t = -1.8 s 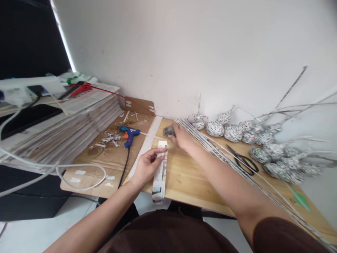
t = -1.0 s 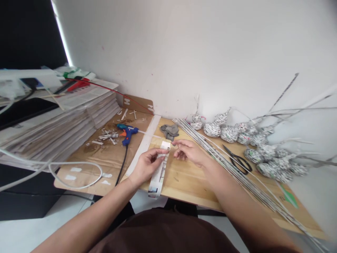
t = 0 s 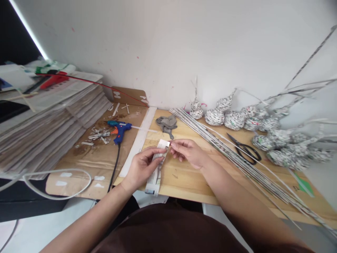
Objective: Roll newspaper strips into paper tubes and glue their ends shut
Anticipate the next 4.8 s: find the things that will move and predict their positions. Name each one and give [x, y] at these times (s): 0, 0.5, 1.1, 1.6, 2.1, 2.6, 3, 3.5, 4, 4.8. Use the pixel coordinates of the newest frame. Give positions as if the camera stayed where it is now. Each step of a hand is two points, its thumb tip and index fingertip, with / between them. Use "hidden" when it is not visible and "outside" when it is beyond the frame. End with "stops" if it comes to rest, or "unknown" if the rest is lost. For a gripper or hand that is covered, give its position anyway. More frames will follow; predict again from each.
left hand: [162, 158]/[165, 151] [164, 160]/[168, 151] [165, 160]/[169, 152] [166, 162]/[171, 154] [166, 163]/[173, 157] [163, 156]/[163, 146] [174, 156]/[174, 158] [169, 153]/[171, 157] stops
right hand: [171, 144]/[168, 148] [169, 146]/[167, 150] [169, 146]/[168, 149] [168, 146]/[169, 149] [167, 145]/[174, 150] [170, 143]/[175, 148] [171, 141]/[174, 150] [167, 150]/[166, 153] [169, 144]/[170, 152] [166, 148]/[167, 154]

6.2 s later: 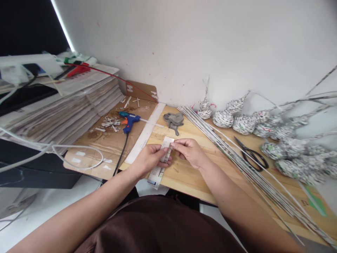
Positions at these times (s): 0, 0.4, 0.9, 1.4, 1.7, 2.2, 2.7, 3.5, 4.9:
left hand: [171, 149]/[171, 153] [170, 150]/[172, 153] [171, 150]/[172, 154] [172, 150]/[173, 154] [173, 151]/[174, 154] [177, 153]/[174, 149] [178, 152]/[176, 155] [177, 155]/[177, 154] [171, 147]/[169, 145]
right hand: [171, 144]/[170, 149] [171, 144]/[172, 149] [170, 143]/[171, 147] [170, 143]/[173, 147] [170, 143]/[173, 148] [170, 144]/[176, 148] [177, 136]/[181, 143] [169, 145]/[174, 147] [169, 147]/[172, 147]

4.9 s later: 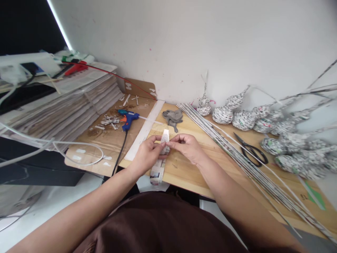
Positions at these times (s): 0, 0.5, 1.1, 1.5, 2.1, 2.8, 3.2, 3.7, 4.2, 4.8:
left hand: [169, 143]/[167, 141] [168, 144]/[166, 139] [169, 145]/[169, 146] [167, 144]/[168, 144] [170, 145]/[170, 146] [173, 150]/[171, 149] [173, 148]/[170, 150] [174, 149]/[170, 151] [174, 148]/[172, 150] [176, 151]/[174, 152]
right hand: [167, 143]/[171, 143] [168, 141]/[167, 144] [172, 135]/[173, 140] [168, 141]/[167, 144] [168, 140]/[170, 143] [167, 140]/[173, 144] [167, 141]/[174, 145] [167, 142]/[176, 144] [168, 141]/[169, 144] [166, 144]/[174, 145]

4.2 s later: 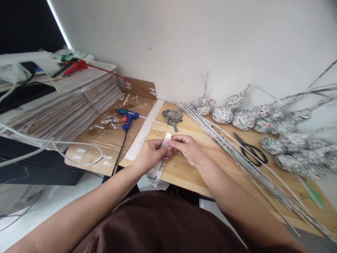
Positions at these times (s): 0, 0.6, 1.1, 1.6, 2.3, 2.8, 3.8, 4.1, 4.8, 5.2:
newspaper strip rolled into a tube: [161, 161] [162, 161] [163, 162] [163, 163] [165, 163] [166, 163] [168, 160] [170, 157] [170, 155] [170, 154]
left hand: [174, 147]/[172, 150] [176, 151]/[174, 152] [176, 149]/[176, 151] [176, 149]/[177, 153] [177, 152]/[178, 155] [176, 152]/[178, 155] [176, 153]/[177, 157] [177, 154]/[178, 158] [177, 155]/[176, 161] [177, 155]/[176, 160]

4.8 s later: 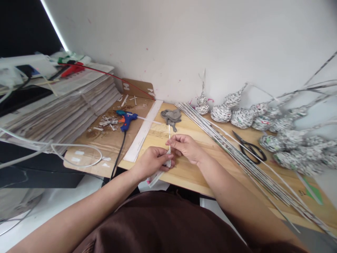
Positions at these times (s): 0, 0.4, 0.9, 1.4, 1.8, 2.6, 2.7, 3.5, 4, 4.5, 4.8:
newspaper strip rolled into a tube: [169, 155] [169, 154] [170, 151] [170, 149] [169, 147] [169, 144] [170, 144] [170, 143] [169, 142] [171, 140] [173, 138]
right hand: [166, 142]/[170, 146] [166, 142]/[168, 147] [167, 141]/[172, 146] [167, 141]/[168, 146] [167, 140]/[168, 146] [168, 140]/[165, 139] [167, 142]/[166, 143] [167, 144]/[167, 146] [166, 142]/[169, 146] [167, 143]/[171, 146] [168, 141]/[173, 145]

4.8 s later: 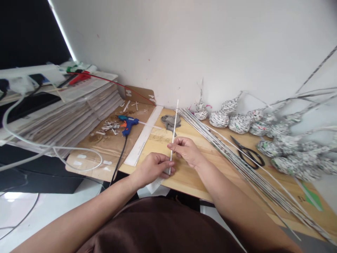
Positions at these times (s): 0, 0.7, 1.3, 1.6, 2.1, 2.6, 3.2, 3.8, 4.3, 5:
newspaper strip rolled into a tube: [173, 143] [174, 140] [173, 140] [170, 142] [156, 135] [145, 134] [152, 134] [160, 133] [156, 134] [158, 131]
left hand: [176, 162]/[175, 169] [175, 163]/[175, 169] [175, 163]/[175, 169] [174, 167]/[175, 172] [159, 160]/[163, 164] [148, 159]/[154, 163] [155, 165]/[157, 168] [161, 164]/[162, 169] [160, 165]/[161, 170] [160, 166]/[162, 172]
right hand: [168, 145]/[173, 149] [170, 145]/[172, 149] [167, 149]/[169, 151] [166, 150]/[167, 155] [167, 125]/[169, 120] [166, 116]/[170, 120] [147, 143]/[145, 145] [153, 141]/[157, 145] [151, 146]/[152, 148] [153, 145]/[157, 148]

